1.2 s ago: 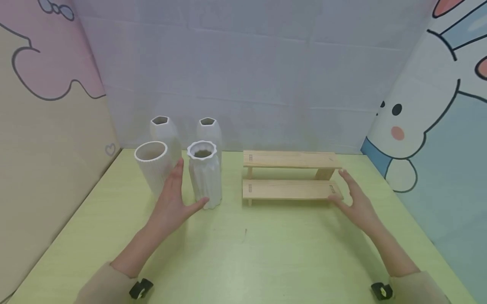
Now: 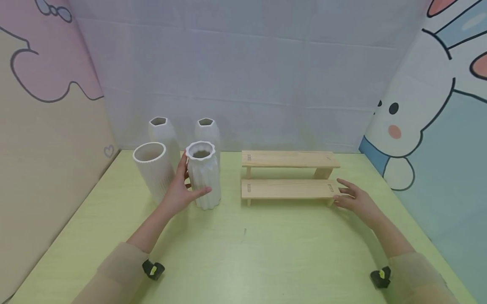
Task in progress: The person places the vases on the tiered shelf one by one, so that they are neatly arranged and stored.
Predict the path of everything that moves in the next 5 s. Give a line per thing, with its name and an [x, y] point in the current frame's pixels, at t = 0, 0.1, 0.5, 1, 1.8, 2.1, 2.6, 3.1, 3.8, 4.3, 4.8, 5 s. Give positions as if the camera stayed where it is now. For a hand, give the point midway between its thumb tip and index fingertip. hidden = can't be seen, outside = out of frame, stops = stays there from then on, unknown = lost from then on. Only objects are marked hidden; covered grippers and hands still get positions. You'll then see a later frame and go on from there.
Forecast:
white ribbed vase with scalloped rim: [204, 176] [204, 176] [204, 176] [204, 176] [209, 172] [211, 166] [223, 157] [242, 150] [277, 145] [299, 150] [312, 156] [314, 158]
left hand: [197, 169] [197, 169] [197, 167] [200, 169] [205, 164] [207, 156] [219, 146] [238, 137] [274, 133] [296, 139] [310, 144] [314, 147]

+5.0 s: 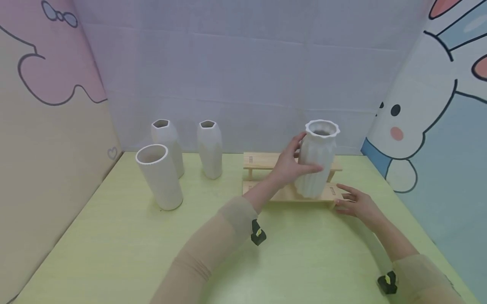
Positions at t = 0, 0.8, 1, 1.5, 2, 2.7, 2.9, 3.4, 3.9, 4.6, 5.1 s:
white ribbed vase with scalloped rim: [316, 160] [325, 166] stops
left hand: [315, 149] [324, 155] [327, 157] [327, 156] [323, 155] [310, 153] [302, 153] [275, 156] [245, 157] [186, 159] [149, 160]

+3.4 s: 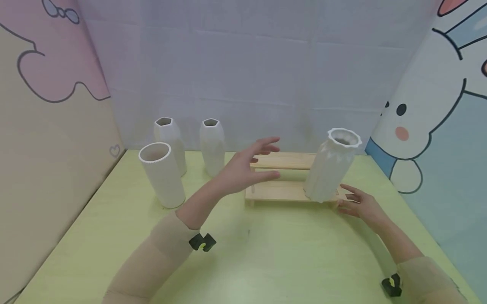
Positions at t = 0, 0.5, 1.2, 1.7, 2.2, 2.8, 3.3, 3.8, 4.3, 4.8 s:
white cylindrical vase: [163, 176] [163, 176] [163, 176] [163, 176] [163, 176] [162, 176] [163, 176] [162, 176] [166, 175] [173, 176]
left hand: [279, 155] [248, 156] [189, 158] [152, 158] [143, 156] [151, 162] [153, 162] [154, 162] [157, 161] [166, 159]

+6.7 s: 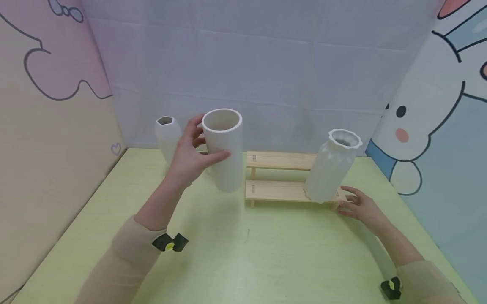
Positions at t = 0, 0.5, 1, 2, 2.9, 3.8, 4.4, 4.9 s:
white cylindrical vase: [224, 150] [246, 153] [263, 155] [277, 164] stops
left hand: [218, 134] [240, 136] [259, 138] [275, 147] [277, 147] [262, 141] [235, 135] [217, 131]

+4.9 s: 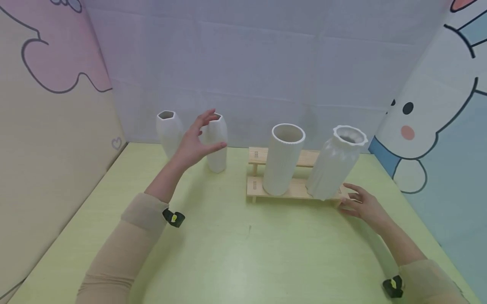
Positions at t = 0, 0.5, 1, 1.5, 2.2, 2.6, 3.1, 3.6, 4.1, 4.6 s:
left hand: [219, 126] [213, 120] [212, 120] [213, 121] [212, 124] [213, 125] [216, 128] [218, 131] [217, 126] [220, 114]

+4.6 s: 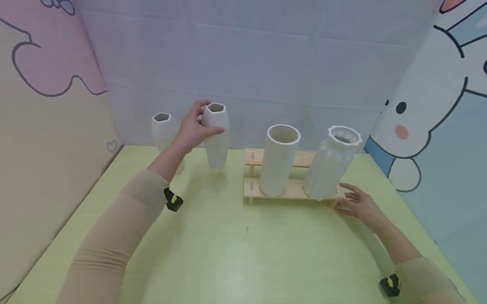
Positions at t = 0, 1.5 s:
white faceted vase with pentagonal mouth: [216, 137] [257, 96]
left hand: [216, 116] [261, 70]

